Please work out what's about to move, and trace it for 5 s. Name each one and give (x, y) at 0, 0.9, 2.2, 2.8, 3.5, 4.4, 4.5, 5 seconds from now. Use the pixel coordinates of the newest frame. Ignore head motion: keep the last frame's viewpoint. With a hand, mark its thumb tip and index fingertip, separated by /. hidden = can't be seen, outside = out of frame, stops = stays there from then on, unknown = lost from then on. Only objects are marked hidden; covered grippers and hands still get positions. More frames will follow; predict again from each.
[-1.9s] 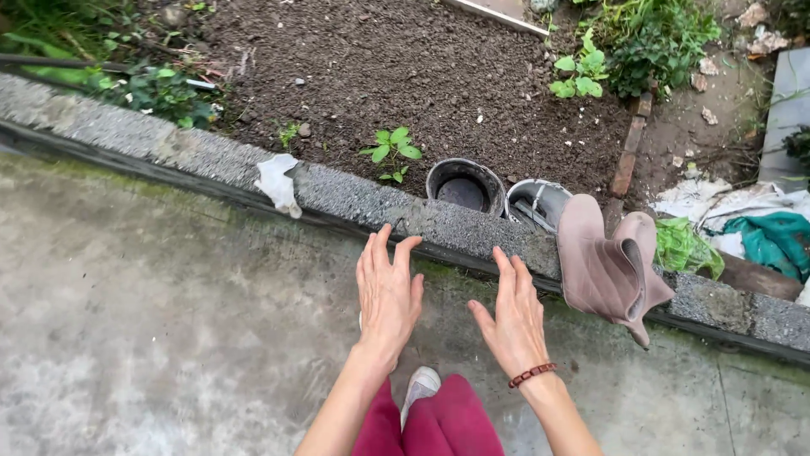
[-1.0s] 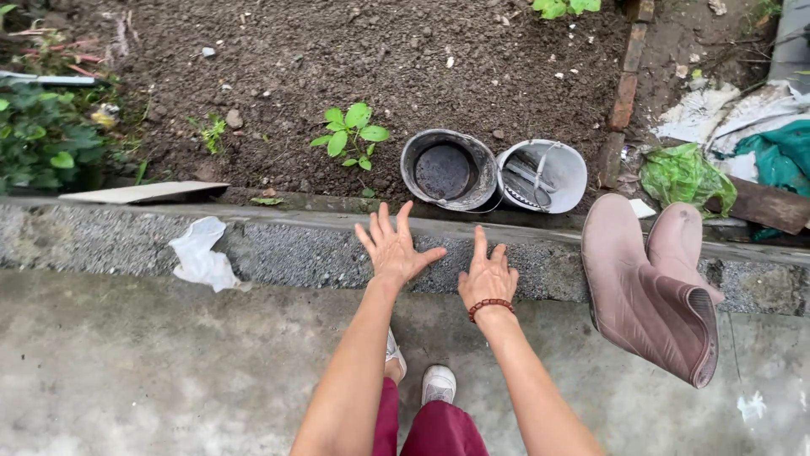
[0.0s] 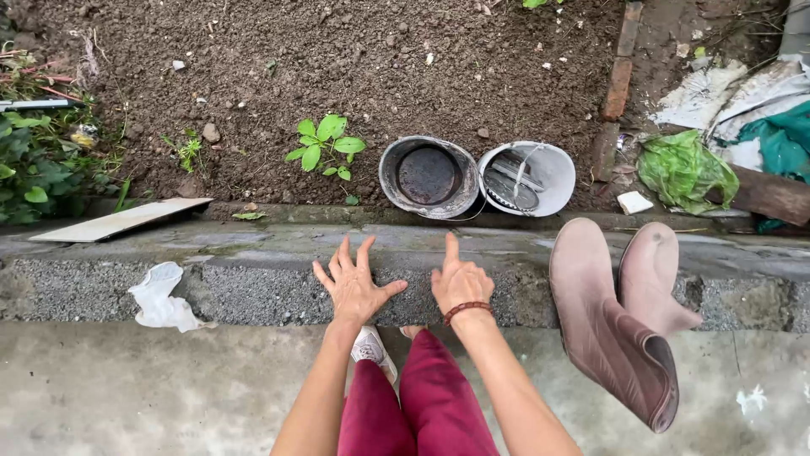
dark grey bucket with wire handle: (429, 177) (429, 177) (425, 187) (405, 155) (413, 174) (364, 206) (369, 262) (387, 281)
left hand: (410, 286)/(368, 234) (391, 242)/(374, 208) (397, 233)/(384, 195) (385, 244)/(368, 202) (302, 295)/(281, 239) (278, 205)/(244, 116) (297, 245)/(277, 175) (301, 286)/(280, 224)
right hand: (437, 272)/(456, 229) (451, 205)/(471, 181) (457, 196)/(467, 196) (453, 122)/(445, 130) (504, 207)/(492, 208) (520, 332)/(487, 352) (485, 325)/(458, 342) (472, 429)/(433, 402)

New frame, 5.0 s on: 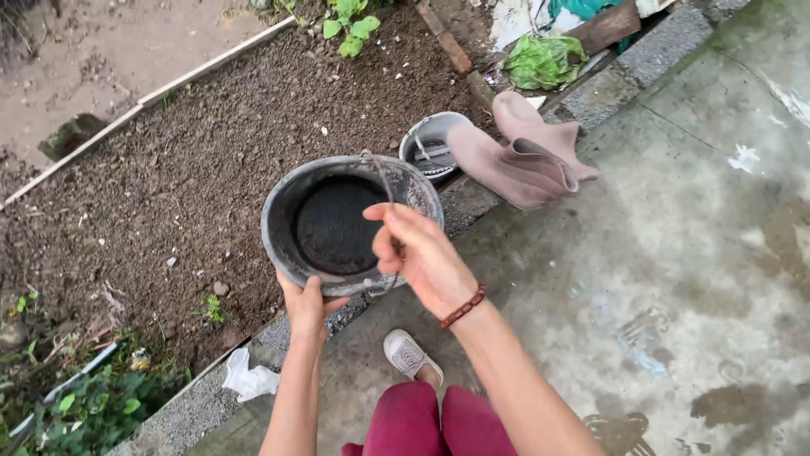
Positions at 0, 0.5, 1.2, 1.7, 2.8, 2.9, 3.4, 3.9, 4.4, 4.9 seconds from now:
dark grey bucket with wire handle: (349, 225) (443, 275) outside outside outside outside outside outside outside outside
left hand: (316, 279)/(280, 256) (387, 314)/(368, 293) (670, 380)/(648, 342) outside outside outside outside outside outside outside
right hand: (392, 212)/(371, 219) (495, 279)/(471, 270) outside outside outside outside outside outside outside outside

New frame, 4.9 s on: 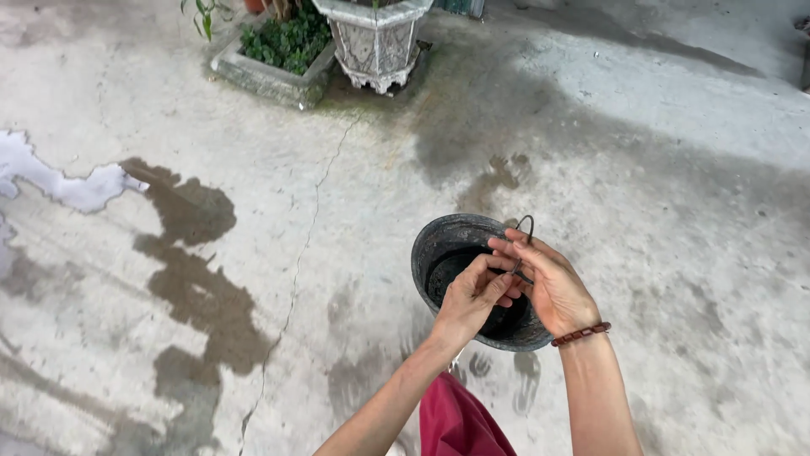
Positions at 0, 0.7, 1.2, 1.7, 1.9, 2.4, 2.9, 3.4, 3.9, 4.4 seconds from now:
dark grey bucket with wire handle: (481, 281) (512, 58) outside outside outside outside outside outside outside outside
left hand: (508, 275)/(513, 269) (530, 47)/(533, 52) outside outside outside outside outside outside outside outside
right hand: (523, 242)/(507, 233) (532, 28)/(522, 32) outside outside outside outside outside outside outside outside

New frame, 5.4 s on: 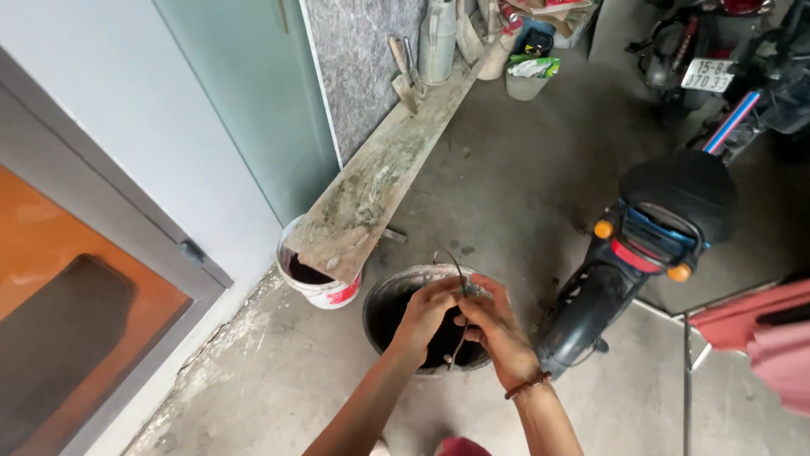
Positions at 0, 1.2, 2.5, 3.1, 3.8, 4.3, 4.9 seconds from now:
dark grey bucket with wire handle: (428, 319) (471, 146) (431, 109) (408, 104) (401, 106) (398, 105) (397, 112)
left hand: (450, 301)/(461, 285) (448, 114)/(450, 103) (443, 73)/(440, 73) (415, 72)/(412, 78) (404, 84)/(400, 86) (399, 84)/(397, 85) (409, 99)/(406, 99)
right hand: (466, 302)/(471, 282) (498, 91)/(497, 96) (444, 62)/(435, 68) (421, 73)/(416, 81) (411, 83)/(405, 92) (406, 84)/(401, 93) (413, 99)/(411, 105)

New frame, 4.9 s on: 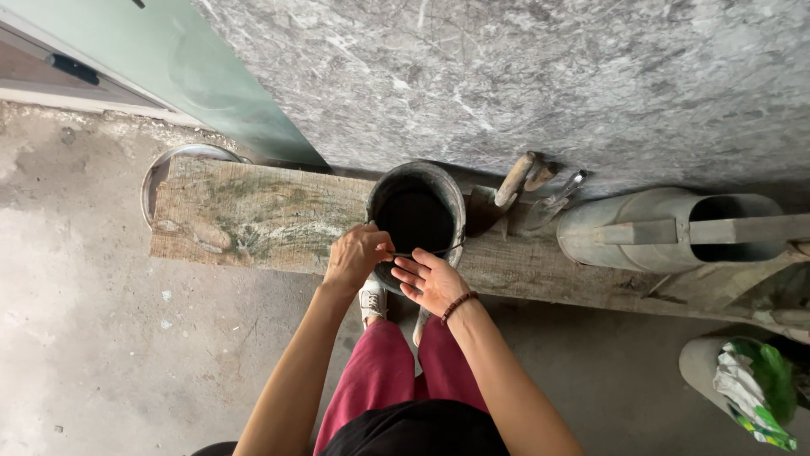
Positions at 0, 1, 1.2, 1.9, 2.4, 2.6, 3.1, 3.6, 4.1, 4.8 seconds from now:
left hand: (391, 255)/(388, 250) (416, 286)/(403, 287) (406, 287)/(394, 286) (126, 423)/(102, 409) outside outside outside outside outside outside
right hand: (417, 254)/(414, 251) (430, 261)/(426, 257) (414, 258)/(408, 255) (153, 378)/(145, 366) outside outside outside outside outside outside

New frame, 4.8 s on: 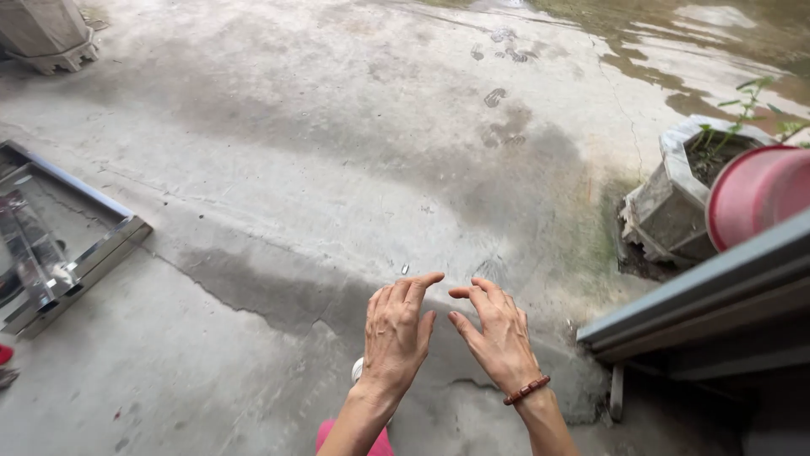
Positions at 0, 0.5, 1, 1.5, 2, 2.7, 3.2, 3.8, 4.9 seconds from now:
left hand: (426, 313)/(434, 272) (432, 135)/(440, 121) (452, 53)/(453, 44) outside outside outside outside outside outside
right hand: (451, 316)/(456, 295) (445, 148)/(450, 138) (455, 58)/(459, 58) (440, 2)/(445, 3) outside outside outside outside outside

